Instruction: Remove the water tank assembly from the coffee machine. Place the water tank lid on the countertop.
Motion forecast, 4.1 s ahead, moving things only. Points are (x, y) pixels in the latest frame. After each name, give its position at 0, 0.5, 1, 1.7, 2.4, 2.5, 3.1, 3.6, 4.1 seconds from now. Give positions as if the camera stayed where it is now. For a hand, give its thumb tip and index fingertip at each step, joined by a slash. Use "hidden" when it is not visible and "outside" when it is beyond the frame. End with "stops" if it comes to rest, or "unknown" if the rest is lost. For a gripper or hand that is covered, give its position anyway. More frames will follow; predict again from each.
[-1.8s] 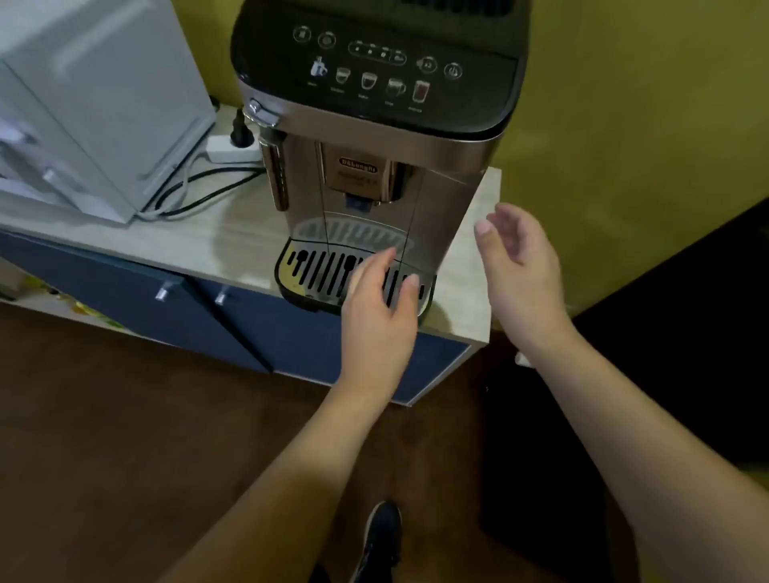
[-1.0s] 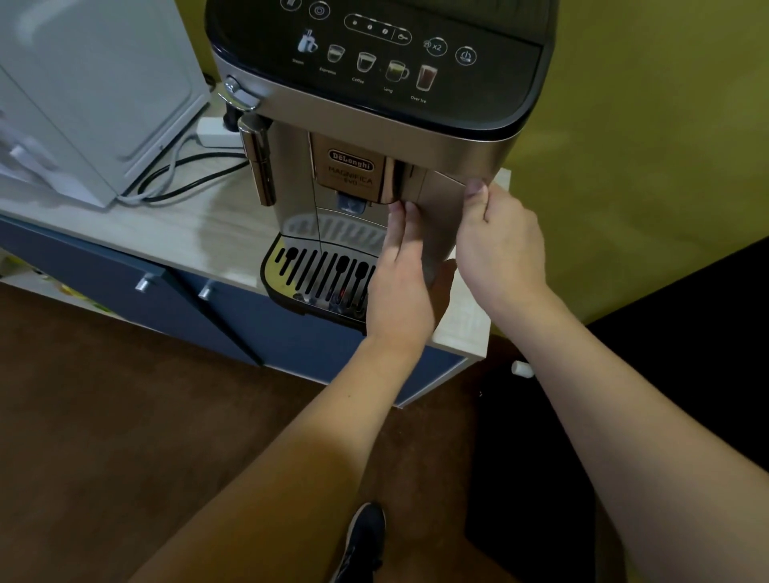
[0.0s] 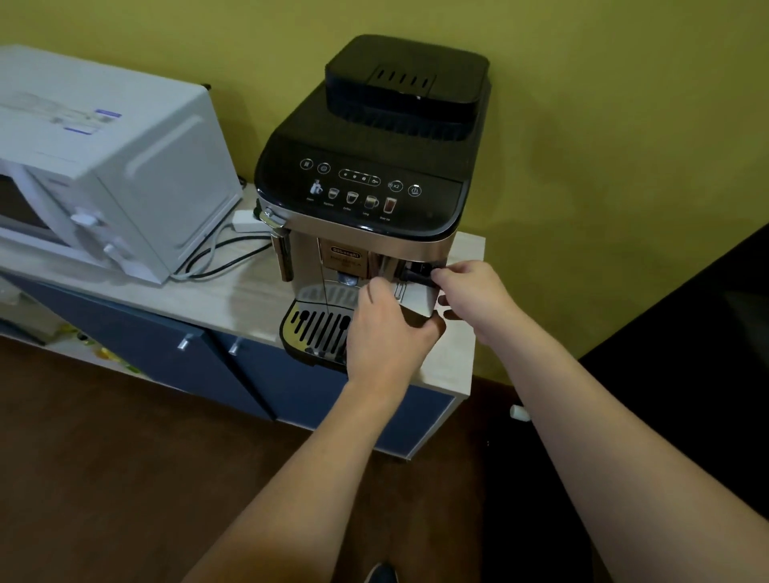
clear water tank with silver front panel: (417, 301) (400, 349) (437, 424) (492, 279) (472, 295) stops
long transparent water tank lid: (417, 275) (408, 315) (455, 392) (506, 242) (503, 218) (498, 218) (522, 189) outside (155, 49)
left hand: (436, 312)/(391, 285) (419, 411)/(371, 380) (439, 557)/(388, 495) (519, 326)/(475, 298) (502, 246)/(497, 236) (493, 242)/(490, 237) (515, 208)/(509, 211) outside (123, 109)/(120, 122)
right hand: (434, 271)/(426, 285) (412, 329)/(419, 343) (451, 427)/(473, 468) (508, 268)/(510, 282) (523, 240)/(519, 242) (519, 240)/(515, 241) (529, 206)/(525, 220) outside (147, 96)/(150, 106)

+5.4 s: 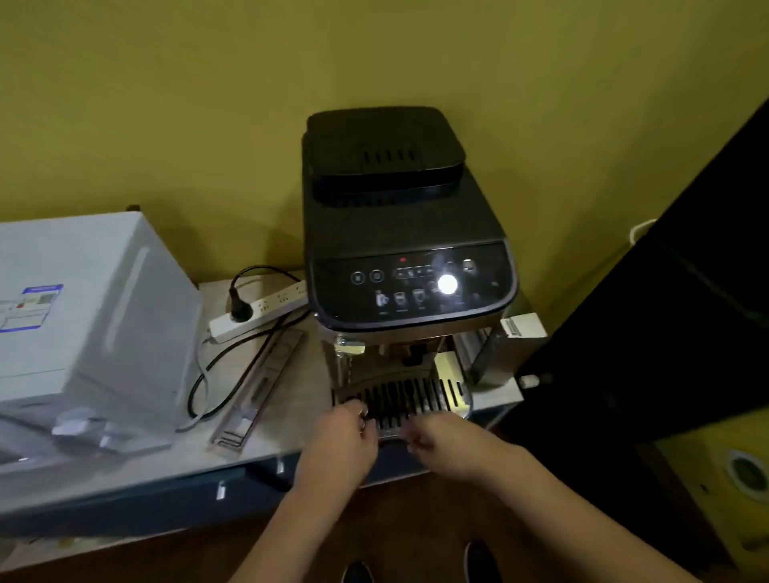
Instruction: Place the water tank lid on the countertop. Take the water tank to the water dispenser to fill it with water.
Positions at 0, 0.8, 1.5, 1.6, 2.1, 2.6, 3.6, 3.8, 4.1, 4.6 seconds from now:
clear water tank with silver front panel: (505, 343) (494, 300) (585, 336) (584, 358) (562, 474) outside outside outside outside outside
left hand: (373, 417)/(375, 416) (547, 328)/(493, 322) (632, 399)/(564, 352) (640, 432)/(553, 374) outside/(539, 500) outside outside outside outside outside
right hand: (409, 445)/(396, 434) (524, 295)/(476, 280) (611, 358)/(576, 321) (610, 386)/(570, 340) (586, 541)/(541, 436) outside outside outside outside outside

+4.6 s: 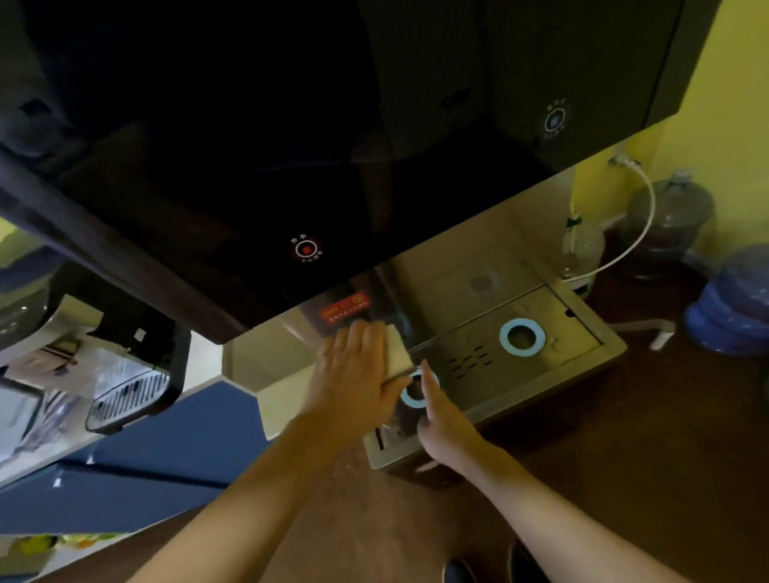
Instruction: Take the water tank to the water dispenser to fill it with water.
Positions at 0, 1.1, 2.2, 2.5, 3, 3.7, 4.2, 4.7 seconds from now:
clear water tank with silver front panel: (345, 385) (530, 276) (529, 265) (527, 264) (526, 267) (526, 266) (522, 277) (409, 405)
left hand: (410, 373)/(385, 331) (495, 297)/(431, 283) (501, 286)/(435, 277) (497, 284)/(431, 276) (496, 287)/(434, 276) (497, 288)/(434, 276) (487, 296)/(425, 280) (365, 435)/(327, 394)
right hand: (422, 418)/(425, 361) (592, 204)/(586, 101) (578, 213)/(572, 110) (573, 216)/(569, 111) (573, 217)/(568, 112) (570, 218)/(567, 113) (554, 234)/(538, 173) (439, 395)/(391, 314)

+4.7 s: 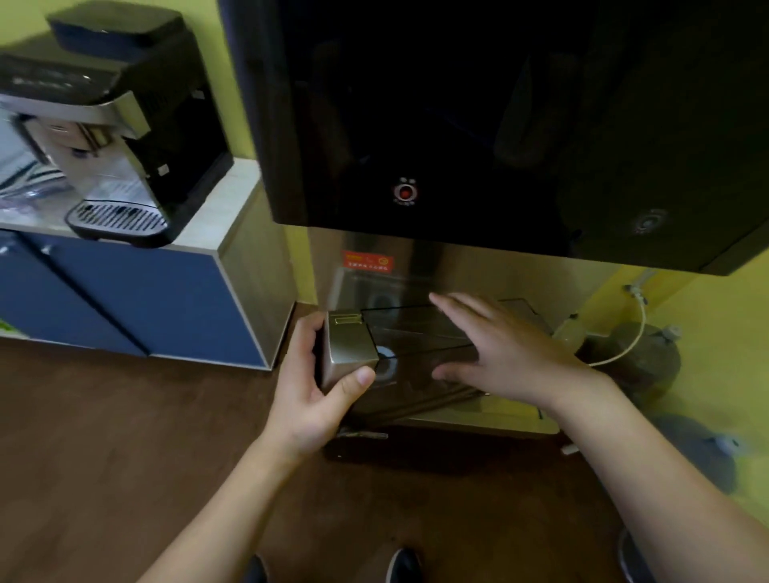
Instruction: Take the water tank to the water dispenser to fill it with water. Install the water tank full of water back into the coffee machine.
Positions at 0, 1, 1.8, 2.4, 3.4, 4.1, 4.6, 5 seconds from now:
clear water tank with silver front panel: (427, 355) (181, 220) (214, 175) (215, 213) stops
long transparent water tank lid: (36, 192) (36, 192) (36, 192) (36, 192) (37, 181) outside outside (184, 54)
left hand: (374, 357)/(347, 313) (113, 243)/(91, 220) (188, 182)/(166, 170) (89, 225)/(90, 222) (4, 202)/outside outside outside (170, 77)/(153, 71)
right hand: (428, 368)/(426, 286) (173, 210)/(152, 179) (209, 141)/(183, 133) (98, 185)/(93, 175) (22, 187)/(48, 191) outside outside (198, 60)/(192, 70)

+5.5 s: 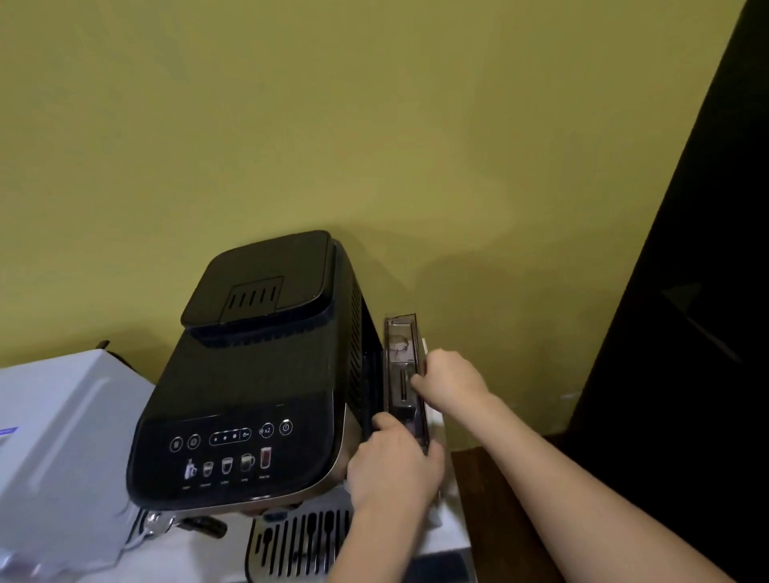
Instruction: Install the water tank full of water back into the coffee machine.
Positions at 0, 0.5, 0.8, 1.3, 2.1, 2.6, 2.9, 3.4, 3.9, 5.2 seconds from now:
clear water tank with silver front panel: (410, 415) (406, 406) (407, 406) (427, 428) outside outside outside outside outside outside
long transparent water tank lid: (405, 379) (403, 373) (404, 376) (426, 403) outside outside outside outside outside (344, 582)
left hand: (435, 433)/(385, 419) (427, 434)/(371, 404) (431, 446)/(372, 409) (446, 489)/(390, 434) outside outside outside outside outside outside
right hand: (417, 375)/(427, 382) (416, 372)/(427, 374) (417, 374)/(420, 385) (442, 398)/(442, 415) outside outside outside (344, 549)/(358, 580) (353, 550)/(359, 568) (359, 563)/(369, 502)

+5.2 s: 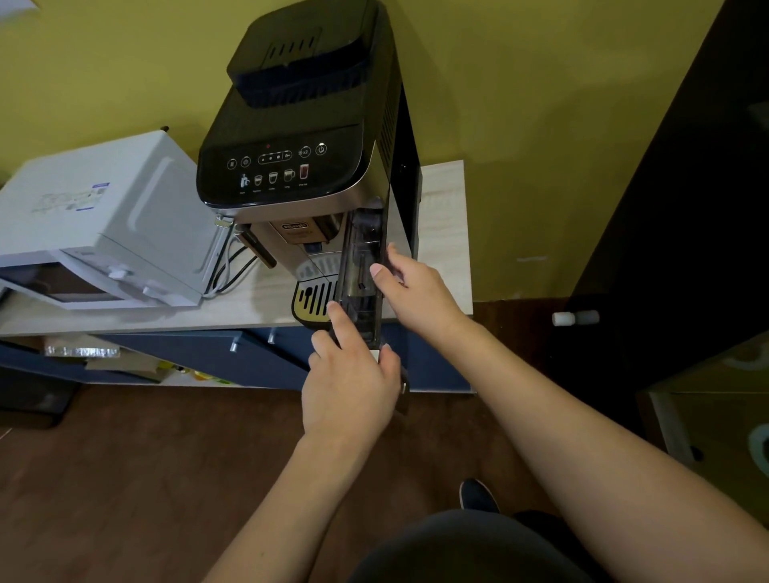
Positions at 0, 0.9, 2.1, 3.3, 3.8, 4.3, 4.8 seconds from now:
clear water tank with silver front panel: (363, 282) (364, 283) (358, 291) (332, 355) (358, 312) (369, 276) (380, 237)
long transparent water tank lid: (363, 268) (364, 268) (356, 273) (322, 310) (347, 272) (356, 234) hidden
left hand: (382, 339)/(325, 296) (383, 341)/(323, 298) (379, 343)/(316, 288) (332, 378)/(330, 339) (345, 337)/(350, 301) (352, 286)/(332, 248) (367, 270)/(358, 214)
right hand: (376, 263)/(389, 239) (369, 267)/(379, 247) (368, 263)/(374, 245) (324, 406)/(331, 342) (355, 349)/(372, 284) (371, 278)/(371, 245) (377, 218)/(399, 218)

